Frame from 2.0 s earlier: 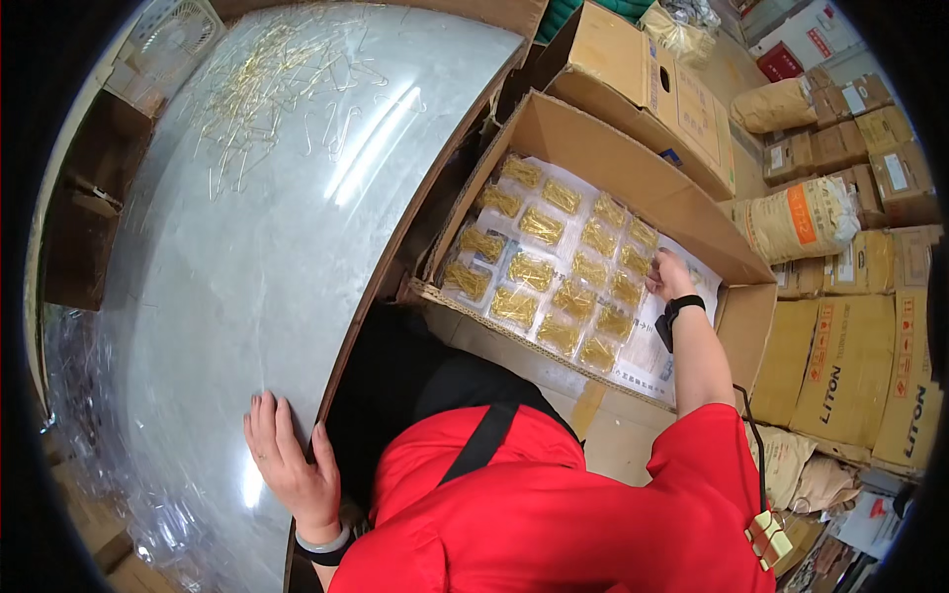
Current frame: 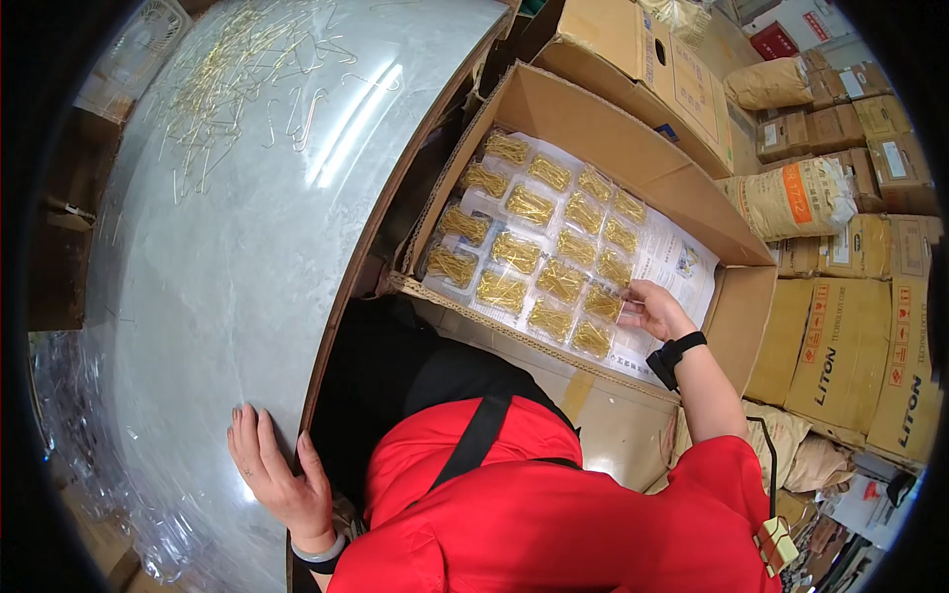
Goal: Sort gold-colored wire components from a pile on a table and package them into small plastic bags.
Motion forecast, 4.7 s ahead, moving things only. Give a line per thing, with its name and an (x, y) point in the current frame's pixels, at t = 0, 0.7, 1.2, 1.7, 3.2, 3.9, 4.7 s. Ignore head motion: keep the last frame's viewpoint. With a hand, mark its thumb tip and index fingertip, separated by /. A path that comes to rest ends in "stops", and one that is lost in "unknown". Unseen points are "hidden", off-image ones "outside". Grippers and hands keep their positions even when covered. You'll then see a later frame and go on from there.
right hand: (630, 283)/(623, 285) (632, 293)/(623, 306) (622, 296)/(613, 306) (617, 301)/(611, 305) (553, 298)/(550, 255) (565, 213)/(571, 177) (567, 200)/(577, 169)

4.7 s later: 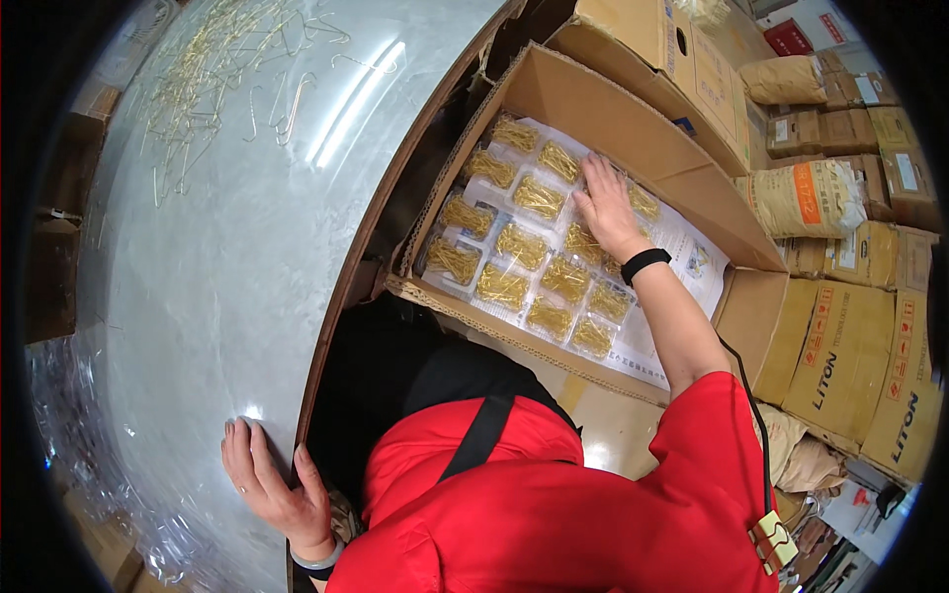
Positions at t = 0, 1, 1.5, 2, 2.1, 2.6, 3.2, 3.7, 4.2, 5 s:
large pile of gold wire hooks: (205, 74) (205, 74) (205, 74) (205, 74) (205, 74) (205, 74) (205, 74) (204, 52) (152, 192) (150, 354)
right hand: (576, 191)/(587, 159) (573, 312)/(560, 267) (569, 303)/(557, 261) (570, 302)/(558, 260) (577, 300)/(566, 260) (732, 171)/(726, 150) (289, 360)/(217, 315) (211, 77)/(228, 21) (170, 238)/(165, 181) (257, 285)/(244, 210)

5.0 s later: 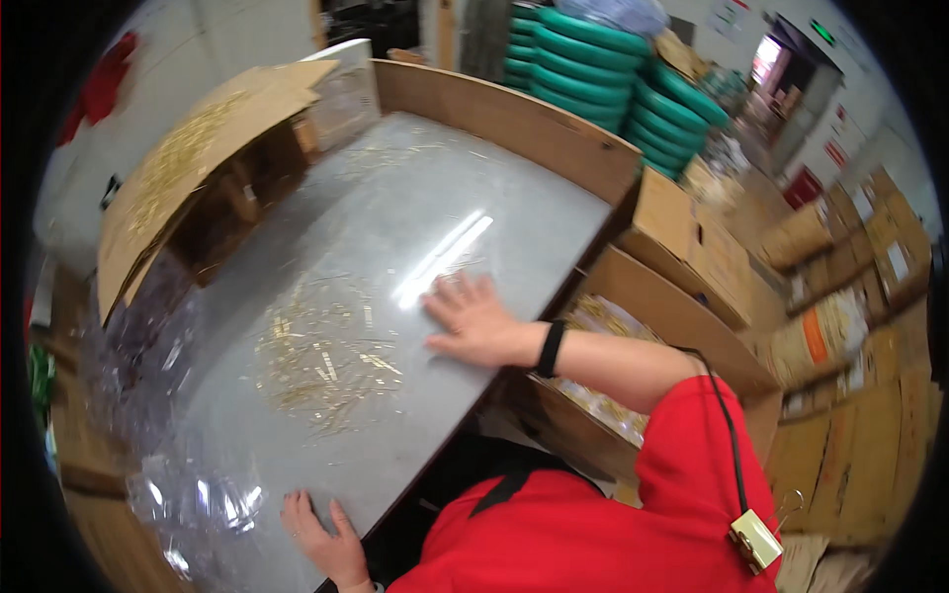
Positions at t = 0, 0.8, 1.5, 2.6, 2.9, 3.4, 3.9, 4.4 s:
small bunch of gold wire hooks: (463, 282) (333, 433) hidden (356, 448) (343, 463) (337, 480) (358, 470) (357, 467)
left hand: (328, 507)/(301, 495) (338, 494)/(302, 477) (310, 502)/(276, 482) (354, 507)/(311, 485) (378, 495)/(318, 474) (383, 483)/(304, 476) (383, 480)/(344, 449) (384, 483)/(336, 456)
right hand: (429, 344)/(428, 296) (345, 470)/(330, 422) (318, 463)/(305, 427) (402, 445)/(388, 404) (379, 483)/(350, 440) (386, 450)/(365, 441) (338, 410)/(348, 384) (360, 429)/(349, 434)

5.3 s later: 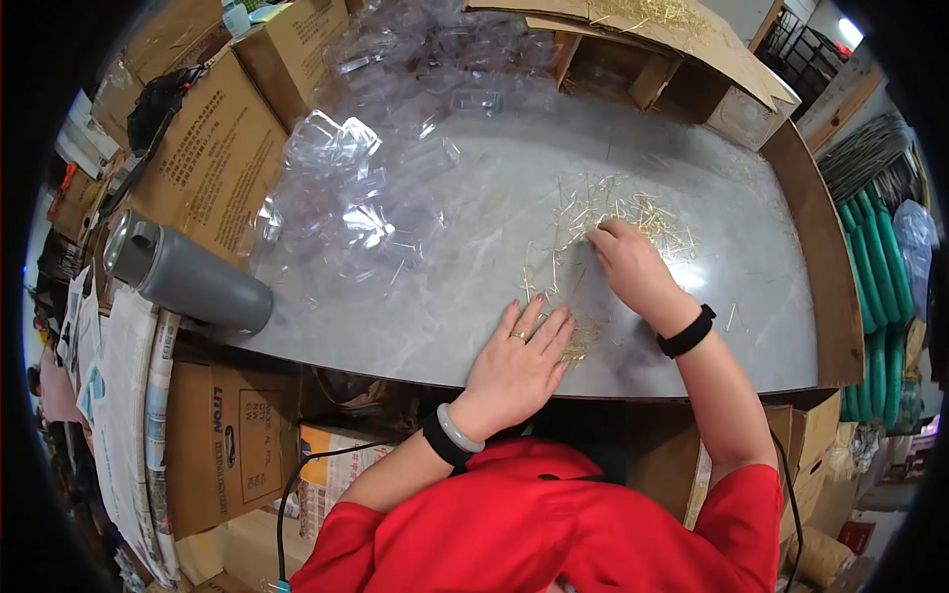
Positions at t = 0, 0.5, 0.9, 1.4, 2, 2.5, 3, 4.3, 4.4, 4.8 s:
small bunch of gold wire hooks: (575, 341) (574, 341) (575, 347) (584, 352) (578, 355) (578, 357) (569, 353) (561, 353) (556, 347) (582, 352)
left hand: (562, 366)/(569, 323) (563, 364)/(549, 306) (564, 367)/(563, 316) (563, 371)/(573, 324) unknown
right hand: (606, 255)/(587, 235) (597, 280)/(582, 267) (601, 274)/(595, 258) (617, 359)/(614, 330) (599, 322)/(600, 318) (627, 352)/(627, 325) (558, 384)/(576, 319) (555, 366)/(561, 319) (556, 366)/(561, 319) (617, 376)/(636, 323)

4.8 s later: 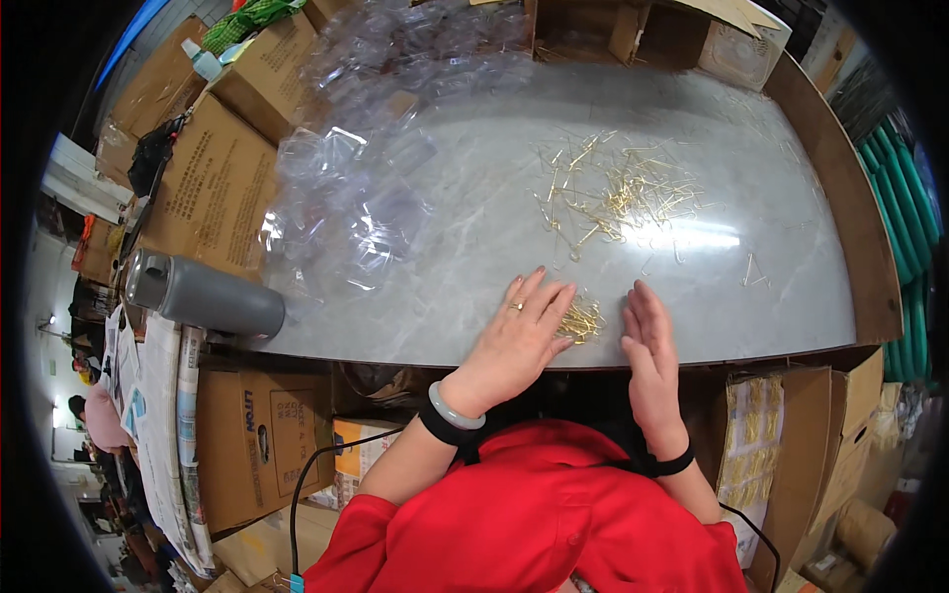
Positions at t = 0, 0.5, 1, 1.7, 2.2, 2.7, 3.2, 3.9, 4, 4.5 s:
small bunch of gold wire hooks: (580, 320) (569, 322) (574, 334) (578, 346) (578, 337) (571, 327) (577, 327) (562, 325) (567, 317) (536, 321)
left hand: (561, 343)/(570, 286) (553, 351)/(562, 299) (555, 355)/(569, 316) (561, 360)/(576, 323) (563, 355)/(575, 297) (564, 352)/(559, 304) (562, 349)/(567, 302) (551, 339)/(558, 286) (553, 340)/(555, 278) (523, 349)/(508, 329)
right hand: (624, 343)/(638, 284) (741, 305)/(747, 265) (731, 314)/(729, 296) (624, 312)/(621, 293) (631, 317)/(616, 290) (596, 336)/(599, 293) (589, 367)/(597, 298) (562, 354)/(573, 286) (572, 341)/(575, 285) (563, 337)/(557, 303)

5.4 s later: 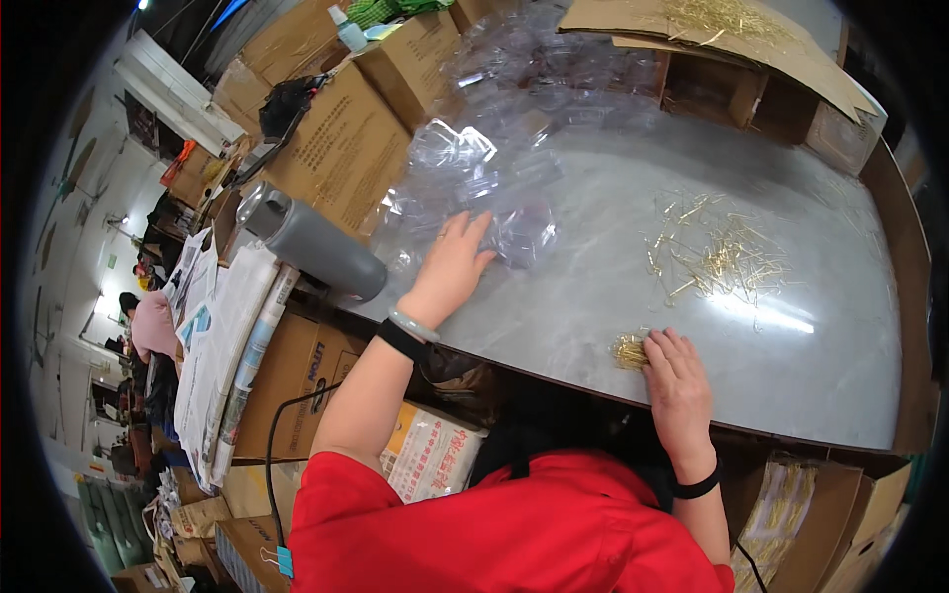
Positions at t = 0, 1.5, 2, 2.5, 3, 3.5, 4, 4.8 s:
small bunch of gold wire hooks: (630, 351) (585, 423) (623, 363) (627, 365) (613, 364) (605, 367) (605, 365) (612, 362)
clear plastic blister tray: (472, 237) (585, 421) (628, 355) (633, 362) (621, 363) (604, 367) stops
left hand: (488, 253)/(483, 213) (577, 434)/(599, 400) (614, 376)/(615, 320) (618, 383)/(620, 324) (617, 389)/(608, 319) (619, 392)/(595, 308) (622, 390)/(595, 306) (627, 390)/(589, 303)
right hand: (652, 367)/(652, 342) (614, 442)/(601, 413) (636, 376)/(632, 351) (641, 396)/(649, 363) (629, 375)/(633, 361) (620, 353)/(620, 344) (617, 351)/(618, 342) (628, 348)/(626, 337)

